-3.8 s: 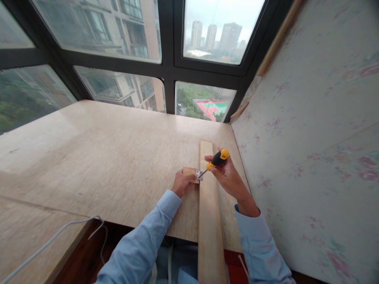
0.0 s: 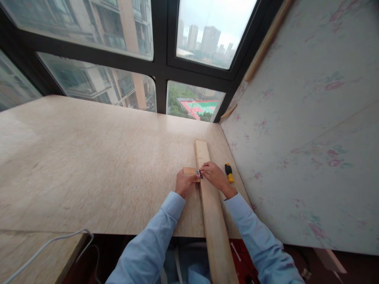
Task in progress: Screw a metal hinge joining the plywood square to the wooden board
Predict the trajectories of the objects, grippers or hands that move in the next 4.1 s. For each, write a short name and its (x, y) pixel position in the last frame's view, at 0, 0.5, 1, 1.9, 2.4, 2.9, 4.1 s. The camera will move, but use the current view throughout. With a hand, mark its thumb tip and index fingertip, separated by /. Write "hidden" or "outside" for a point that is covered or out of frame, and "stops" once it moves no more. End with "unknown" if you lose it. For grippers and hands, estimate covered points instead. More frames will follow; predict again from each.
long wooden board: (211, 200) (211, 200) (211, 200) (211, 200) (211, 200) (211, 200) (228, 199)
small plywood square: (189, 173) (189, 172) (189, 172) (193, 171) (209, 172) (207, 174) hidden
left hand: (200, 176)/(194, 170) (199, 175)/(193, 170) (197, 175)/(193, 170) (198, 177)/(196, 171) (213, 192)/(219, 185) (208, 203)/(205, 186) (221, 198)/(219, 183)
right hand: (203, 170)/(199, 172) (205, 176)/(198, 170) (197, 175)/(195, 170) (205, 175)/(204, 166) (216, 169)/(213, 166) (212, 174)/(211, 168) unknown

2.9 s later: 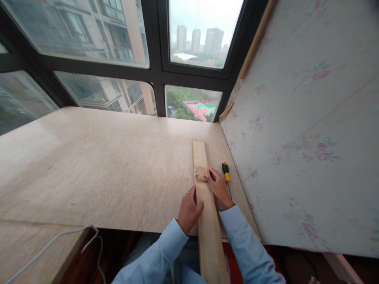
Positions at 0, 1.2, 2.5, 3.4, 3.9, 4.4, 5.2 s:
long wooden board: (205, 200) (222, 198) (222, 197) (224, 191) (222, 187) stops
metal hinge: (195, 174) hidden (211, 170) stops
left hand: (202, 202)/(200, 186) (216, 197)/(214, 182) (196, 174)/(193, 168) (179, 188)/(182, 181) (168, 186)/(170, 181) (161, 178)/(162, 184) (156, 177)/(147, 187)

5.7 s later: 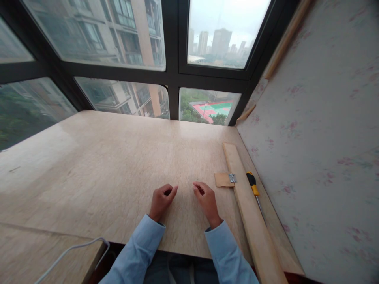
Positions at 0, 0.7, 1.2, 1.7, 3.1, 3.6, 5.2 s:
long wooden board: (246, 199) (246, 199) (246, 199) (247, 206) (173, 194) (152, 188) hidden
small plywood square: (223, 180) (223, 180) (223, 180) (222, 179) (152, 174) (131, 175) hidden
metal hinge: (232, 178) (232, 178) (232, 178) (232, 177) (160, 172) (137, 170) hidden
left hand: (176, 187)/(171, 194) (174, 185)/(174, 183) (173, 187)/(173, 182) (172, 188)/(175, 187) (166, 187)/(163, 180) (146, 188)/(145, 179) unknown
right hand: (195, 187)/(192, 184) (195, 188)/(191, 185) (198, 211)/(195, 203) (253, 221)/(256, 211) (165, 212)/(183, 194) (142, 202)/(160, 185) (236, 225)/(230, 221)

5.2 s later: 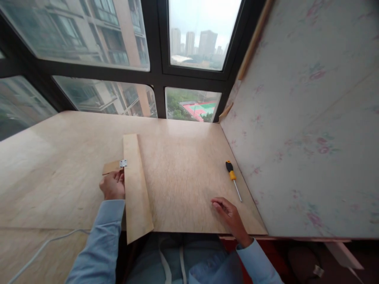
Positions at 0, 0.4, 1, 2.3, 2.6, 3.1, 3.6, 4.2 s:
yellow and black screwdriver: (233, 175) (232, 176) (215, 174) (139, 156) stops
right hand: (215, 203)/(211, 202) (234, 182)/(234, 178) (211, 174)/(213, 173) (120, 166)/(121, 168) (121, 168)/(123, 169) stops

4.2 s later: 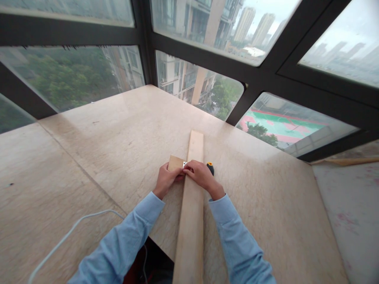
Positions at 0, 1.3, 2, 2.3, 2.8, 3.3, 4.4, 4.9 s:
small metal screw: hidden hidden hidden (189, 164) (184, 155) (161, 153) (159, 159) (159, 159)
right hand: (184, 171)/(184, 172) (184, 171)/(184, 170) (188, 168)/(185, 169) (190, 164)/(189, 164) (186, 156)/(186, 156) (166, 152)/(162, 152) (185, 163)/(187, 166) (186, 164)/(185, 164)

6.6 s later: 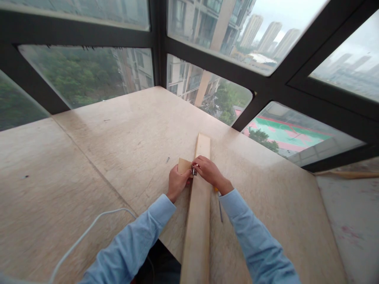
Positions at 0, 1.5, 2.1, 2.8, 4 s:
small plywood square: (184, 166) (184, 166) (159, 158) (154, 159) (151, 161)
small metal screw: hidden (200, 159) (184, 157) (170, 162) (170, 162)
left hand: (193, 170)/(187, 167) (191, 169)/(187, 166) (159, 160)/(154, 149) (154, 161)/(154, 151) (198, 176)/(196, 171)
right hand: (194, 166)/(192, 168) (199, 159)/(197, 160) (184, 158)/(183, 158) (177, 160)/(177, 162) (224, 180)/(219, 186)

